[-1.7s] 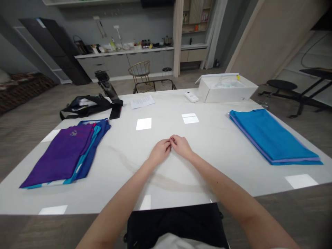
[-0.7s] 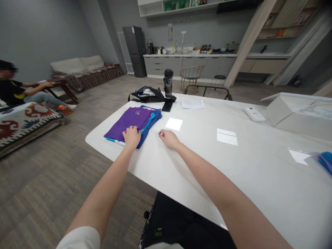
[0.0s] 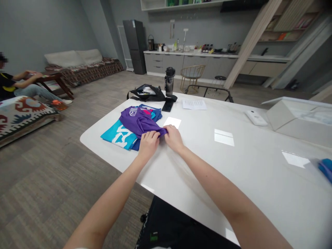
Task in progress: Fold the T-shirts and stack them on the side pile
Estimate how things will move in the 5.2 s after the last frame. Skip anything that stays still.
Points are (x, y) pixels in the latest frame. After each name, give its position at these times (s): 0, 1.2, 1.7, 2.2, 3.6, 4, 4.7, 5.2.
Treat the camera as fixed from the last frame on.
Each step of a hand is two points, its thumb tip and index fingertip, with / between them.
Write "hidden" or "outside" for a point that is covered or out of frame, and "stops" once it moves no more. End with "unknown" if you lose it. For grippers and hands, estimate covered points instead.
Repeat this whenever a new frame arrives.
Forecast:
purple T-shirt with pink striped sleeve: (140, 122) (253, 161) (237, 159) (239, 154) (229, 158) (225, 158) (229, 162) (226, 161)
left hand: (158, 138)/(160, 135) (220, 138)/(221, 137) (194, 151)/(194, 147) (197, 137)/(189, 127) (199, 128)/(198, 127) (201, 135)/(196, 132) (206, 130)/(207, 128) (201, 128)/(202, 126)
right hand: (166, 132)/(162, 130) (248, 167)/(247, 157) (208, 143)/(201, 141) (234, 134)/(231, 143) (219, 148)/(217, 144) (242, 139)/(240, 133) (217, 140)/(228, 142) (234, 149)/(233, 147)

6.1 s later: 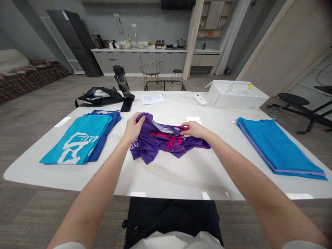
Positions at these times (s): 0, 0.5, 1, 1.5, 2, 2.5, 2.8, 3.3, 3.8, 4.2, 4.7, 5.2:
purple T-shirt with pink striped sleeve: (164, 139) (163, 145) (170, 144) (168, 148) (165, 141) (165, 141) (166, 141) (168, 137) (169, 133) (170, 130) (170, 134) (172, 136)
left hand: (145, 116)/(146, 115) (145, 133)/(143, 133) (111, 83)/(111, 84) (155, 116)/(154, 117) (148, 108)/(148, 105) (153, 124)/(147, 117) (152, 121)/(147, 119) (150, 117)/(147, 114) (158, 120)/(159, 116) (172, 156)/(172, 149) (160, 155)/(162, 153) (167, 158)/(170, 157)
right hand: (180, 133)/(181, 129) (189, 135)/(185, 136) (252, 97)/(236, 100) (193, 117)/(194, 120) (188, 109)/(188, 108) (183, 125)/(189, 121) (187, 123)/(192, 119) (190, 118)/(194, 114) (186, 118)/(187, 115) (176, 154)/(177, 152) (191, 155)/(189, 154) (210, 160)/(206, 158)

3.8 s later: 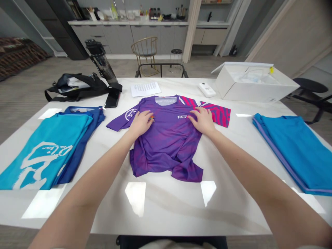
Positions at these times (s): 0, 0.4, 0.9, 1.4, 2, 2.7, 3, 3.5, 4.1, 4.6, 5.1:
purple T-shirt with pink striped sleeve: (167, 137) (168, 138) (168, 144) (171, 149) (170, 144) (170, 151) (170, 152) (171, 157) (171, 160) (172, 165) (173, 162)
left hand: (153, 120)/(153, 114) (171, 174)/(171, 162) (155, 172)/(158, 168) (164, 180)/(168, 175) (167, 165)/(166, 164) (170, 187)/(172, 175) (171, 186)/(174, 173) (160, 195)/(166, 182) (143, 198)/(147, 189) (212, 210)/(203, 192) (136, 192)/(140, 185)
right hand: (190, 117)/(190, 113) (177, 172)/(177, 167) (196, 172)/(194, 170) (223, 180)/(215, 174) (207, 179)/(207, 177) (188, 194)/(189, 178) (191, 182)/(189, 177) (208, 194)/(203, 186) (235, 203)/(228, 189) (225, 206)/(219, 198) (247, 208)/(238, 196)

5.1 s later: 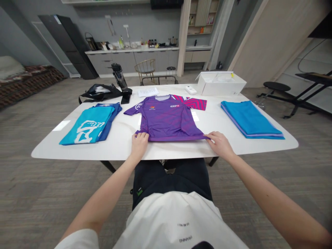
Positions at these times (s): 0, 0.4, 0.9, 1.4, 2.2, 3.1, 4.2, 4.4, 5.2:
purple T-shirt with pink striped sleeve: (166, 119) (167, 120) (166, 127) (166, 127) (165, 131) (167, 132) (166, 129) (166, 129) (167, 123)
left hand: (146, 138)/(148, 137) (132, 139)/(134, 139) (145, 141)/(146, 141) (149, 127)/(147, 127) (133, 105)/(132, 106) (152, 98)/(151, 97) (150, 101)/(146, 100) (149, 103)/(145, 101) (159, 116)/(159, 114)
right hand: (207, 138)/(203, 136) (211, 143)/(207, 142) (198, 137)/(197, 137) (194, 125)/(193, 125) (187, 102)/(187, 102) (173, 95)/(174, 95) (184, 99)/(186, 99) (186, 100)/(190, 99) (181, 110)/(182, 109)

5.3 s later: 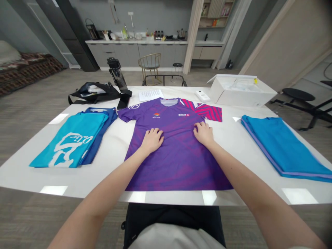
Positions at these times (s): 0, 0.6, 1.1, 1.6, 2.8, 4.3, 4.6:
purple T-shirt with pink striped sleeve: (172, 142) (172, 145) (172, 149) (175, 153) (171, 149) stops
left hand: (163, 137)/(162, 132) (163, 173)/(164, 165) (148, 187)/(148, 181) (142, 183)/(140, 180) (118, 125)/(116, 125) (194, 104)/(194, 102) (194, 104)/(193, 104)
right hand: (195, 128)/(195, 126) (203, 170)/(200, 165) (223, 191)/(220, 188) (224, 186)/(222, 183) (137, 123)/(138, 122) (220, 109)/(220, 108) (220, 110)/(222, 113)

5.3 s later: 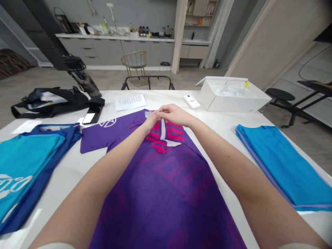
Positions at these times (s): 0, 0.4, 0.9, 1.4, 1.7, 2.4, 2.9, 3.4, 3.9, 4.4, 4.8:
purple T-shirt with pink striped sleeve: (158, 176) (155, 177) (154, 174) (148, 172) (147, 170) (145, 180) (140, 184) (136, 190) (133, 216) (136, 212) (133, 220)
right hand: (160, 115)/(158, 117) (171, 117)/(169, 113) (174, 112)/(174, 112) (175, 109)/(176, 107) (175, 108)/(174, 107) (170, 139)/(169, 137) (180, 180)/(180, 175) (207, 218)/(212, 215) outside/(207, 246) outside outside

